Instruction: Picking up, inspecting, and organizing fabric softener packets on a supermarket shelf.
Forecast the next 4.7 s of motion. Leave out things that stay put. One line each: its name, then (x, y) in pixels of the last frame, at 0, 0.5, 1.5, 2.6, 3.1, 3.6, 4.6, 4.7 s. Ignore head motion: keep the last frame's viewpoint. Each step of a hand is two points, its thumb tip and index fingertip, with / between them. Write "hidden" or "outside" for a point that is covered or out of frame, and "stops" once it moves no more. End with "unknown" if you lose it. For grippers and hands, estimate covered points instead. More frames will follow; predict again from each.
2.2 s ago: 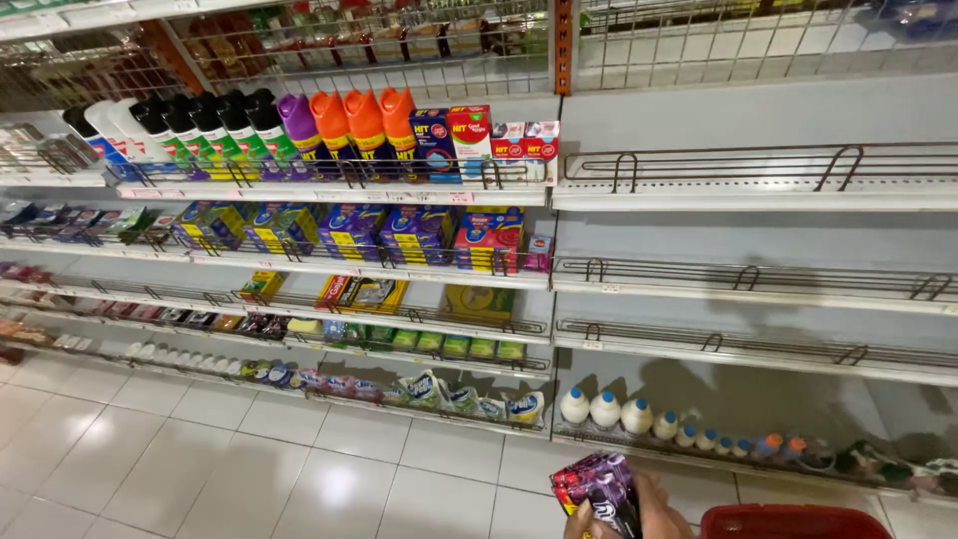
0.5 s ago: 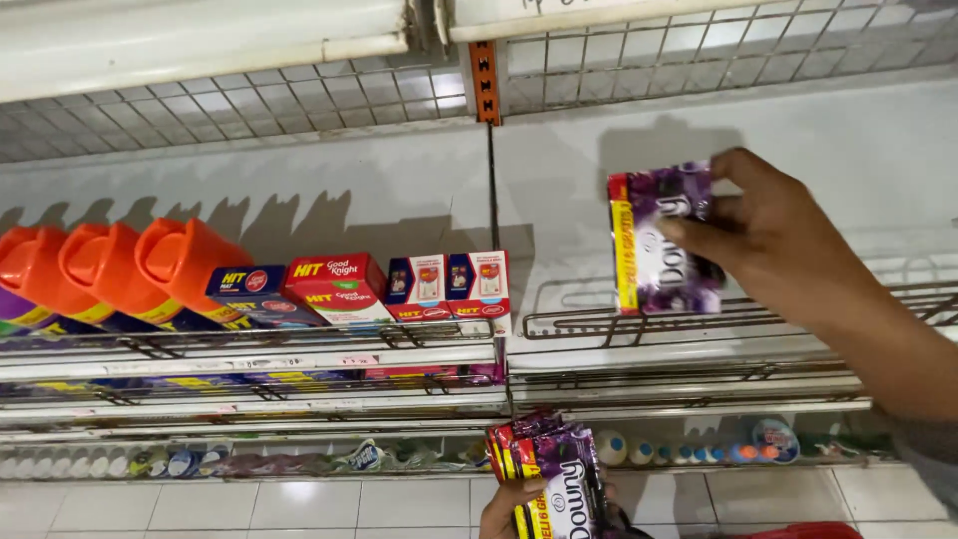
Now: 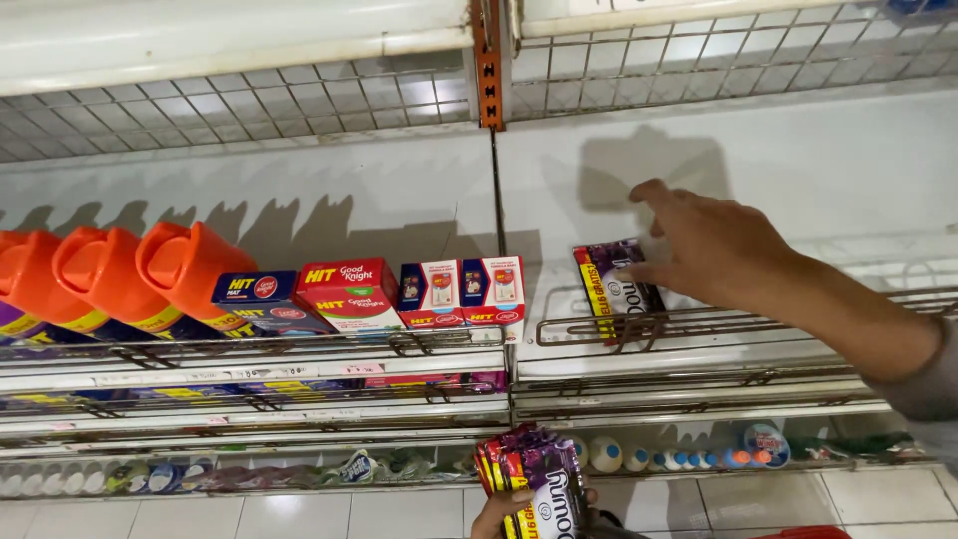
stack of Downy softener packets: hidden (540, 503) (592, 478) hidden hidden (561, 507) (577, 490) (581, 500)
purple Downy softener packet: (618, 289) (624, 302) (595, 312) stops
purple Downy softener packet: hidden hidden (646, 469) (640, 291) (633, 296) (634, 296) (619, 307) (619, 307)
purple Downy softener packet: hidden hidden hidden hidden hidden hidden (684, 301) (688, 245)
right hand: (623, 283)/(635, 219) (644, 332)/(584, 283) (648, 461)/(649, 408) (652, 293)/(674, 231) (632, 313)/(601, 248) (633, 312)/(601, 247) (674, 304)/(663, 274) (676, 241)/(679, 216)

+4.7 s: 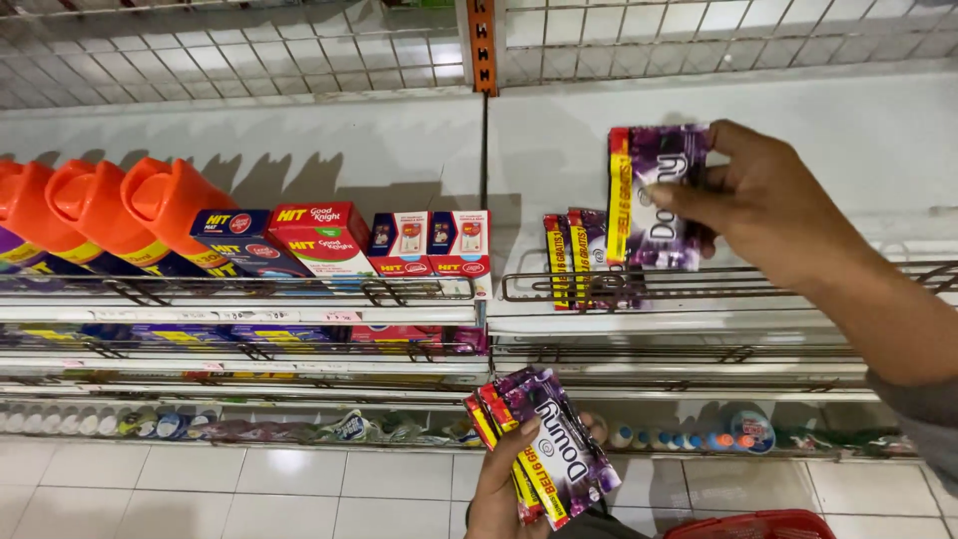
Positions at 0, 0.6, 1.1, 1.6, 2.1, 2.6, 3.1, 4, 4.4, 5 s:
stack of Downy softener packets: (543, 446) (543, 458) (541, 458) (543, 457) (550, 448) (534, 428) (557, 457) (538, 456) stops
purple Downy softener packet: (659, 198) (639, 261) (633, 261) (633, 260) (622, 257) stops
purple Downy softener packet: hidden hidden hidden hidden hidden (604, 417) (678, 188) (664, 259) (658, 263) (652, 261)
left hand: (529, 422)/(560, 399) (530, 436)/(570, 424) (529, 436)/(570, 427) (529, 435)/(569, 423) (527, 430)/(571, 416) (560, 413)/(564, 385) (554, 446)/(583, 425) (529, 444)/(563, 426) (529, 447)/(563, 426) (531, 447)/(568, 432)
right hand: (655, 199)/(664, 177) (633, 264)/(667, 214) (622, 280)/(603, 210) (621, 276)/(612, 206) (633, 234)/(646, 173) (607, 423)/(625, 366) (674, 185)/(704, 147) (656, 264)/(650, 205) (646, 259)/(645, 210) (641, 260)/(636, 201)

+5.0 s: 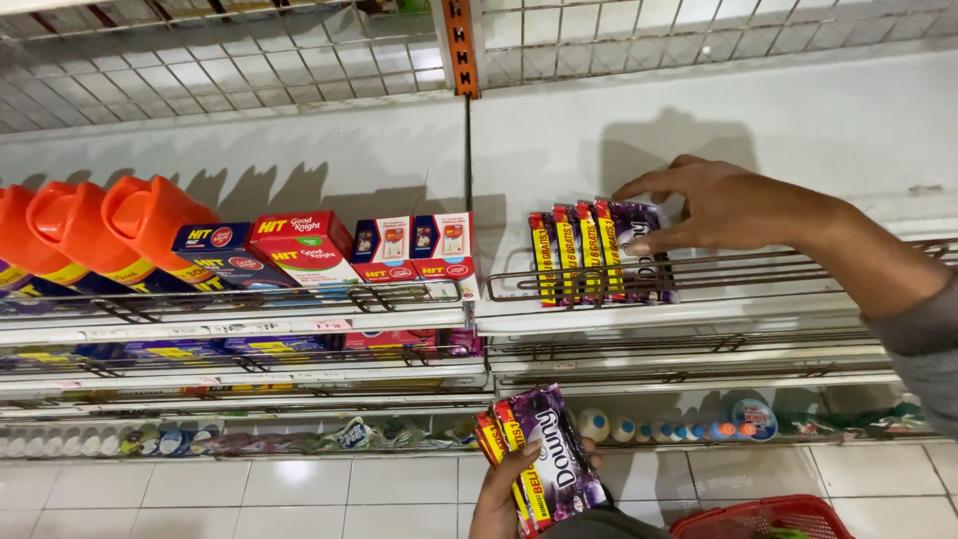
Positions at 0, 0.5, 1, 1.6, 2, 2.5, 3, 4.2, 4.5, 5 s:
stack of Downy softener packets: (540, 457) (535, 459) (545, 461) (562, 458) (580, 467) (608, 485) (571, 463) (607, 420) (603, 424) (607, 444)
purple Downy softener packet: (635, 252) (637, 247) (635, 248) (612, 237) stops
purple Downy softener packet: hidden hidden hidden hidden (661, 421) (665, 207) (643, 242) (635, 230) stops
red Downy softener packet: hidden hidden hidden hidden hidden hidden hidden (640, 405) (664, 390) (714, 176)
left hand: (529, 444)/(567, 426) (527, 450)/(557, 426) (535, 451)/(569, 428) (544, 453)/(570, 422) (598, 454)/(585, 401) (616, 483)/(622, 435) (571, 456)/(575, 418) (596, 419)/(604, 383) (632, 412)/(615, 375) (625, 435)/(615, 395)
right hand: (625, 251)/(618, 193) (645, 319)/(657, 231) (642, 314)/(645, 234) (622, 395)/(632, 353) (669, 425)/(681, 392) (664, 199)/(669, 174) (644, 253)/(665, 209) (664, 272)/(677, 260) (667, 396)/(673, 368) (708, 190)/(695, 170)

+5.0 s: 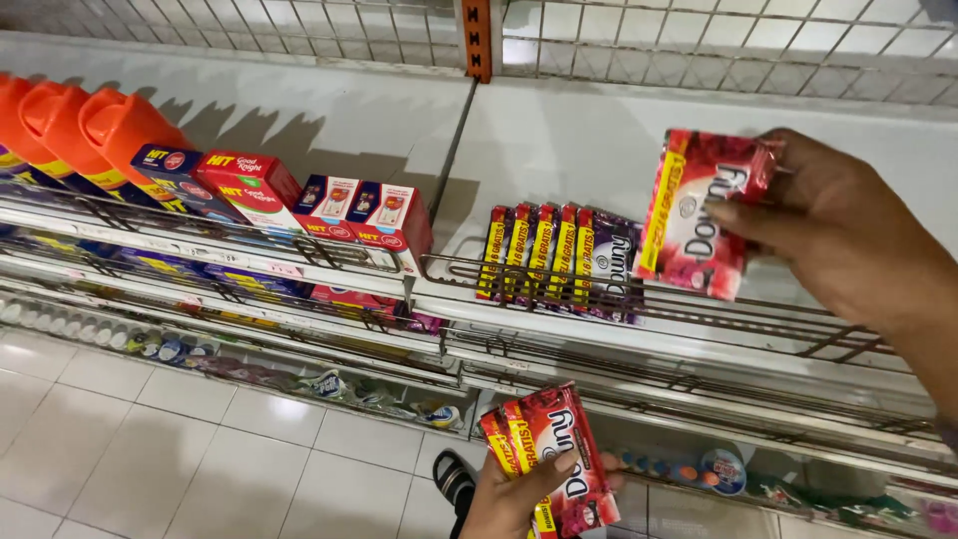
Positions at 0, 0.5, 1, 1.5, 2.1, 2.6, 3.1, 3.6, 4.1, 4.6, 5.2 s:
stack of Downy softener packets: (551, 461) (542, 464) (546, 462) (547, 465) (559, 431) (564, 461) (547, 460) (546, 460) (550, 465) (567, 432) hidden
red Downy softener packet: (707, 214) (648, 262) (640, 269) (634, 269) (598, 266) stops
red Downy softener packet: hidden hidden hidden hidden (595, 417) (690, 226) (645, 264) (638, 272) (633, 273) stops
red Downy softener packet: hidden hidden hidden hidden hidden hidden hidden hidden hidden (593, 427) (695, 242)
left hand: (570, 458)/(573, 415) (541, 459)/(566, 433) (544, 456)/(569, 433) (547, 458)/(570, 431) (567, 419)/(556, 382) (578, 443)/(591, 422) (554, 441)/(568, 433) (551, 445)/(567, 433) (554, 450)/(571, 438) (562, 407)/(582, 383) (584, 435)/(583, 413)
right hand: (711, 226)/(704, 203) (651, 256)/(669, 226) (632, 299)/(630, 219) (629, 300)/(619, 213) (625, 419)/(633, 375) (693, 249)/(702, 203) (632, 265)/(676, 219) (631, 301)/(635, 218) (622, 306)/(632, 215) (672, 268)/(699, 261) (704, 243)/(721, 225)

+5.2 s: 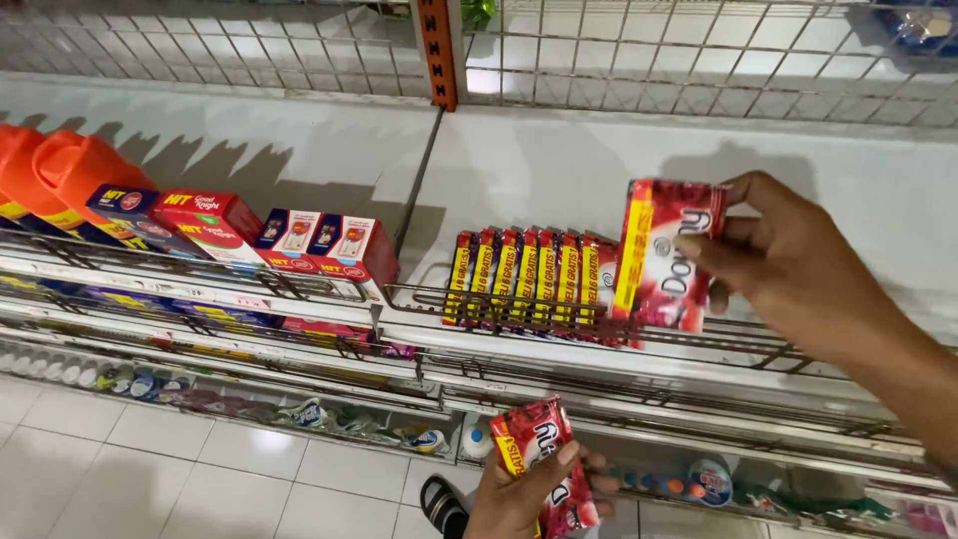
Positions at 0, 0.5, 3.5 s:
red Downy softener packet: (668, 256) (648, 287) (611, 287)
red Downy softener packet: (545, 467) (504, 469) (640, 307)
left hand: (568, 449)/(567, 428) (526, 466)/(534, 458) (537, 479)/(536, 447)
right hand: (675, 256)/(692, 240) (646, 275)/(664, 245) (649, 333)/(640, 255)

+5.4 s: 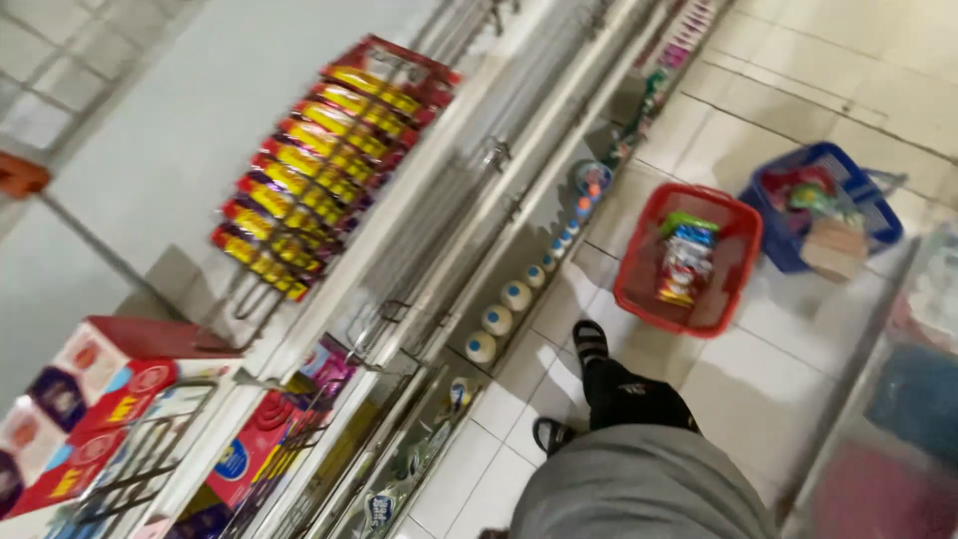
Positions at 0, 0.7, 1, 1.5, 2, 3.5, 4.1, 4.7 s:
bunch of dark-backed softener packets: (681, 284) (681, 284) (681, 284) (681, 284) (653, 229) (646, 213) (711, 267) (790, 227)
right hand: (689, 367)/(692, 360) (783, 471)/(789, 466) (822, 393)/(823, 393) (805, 264)/(799, 264) (799, 324)/(796, 330) (794, 344)/(788, 341) (825, 266)/(821, 269) (889, 204)/(899, 161)

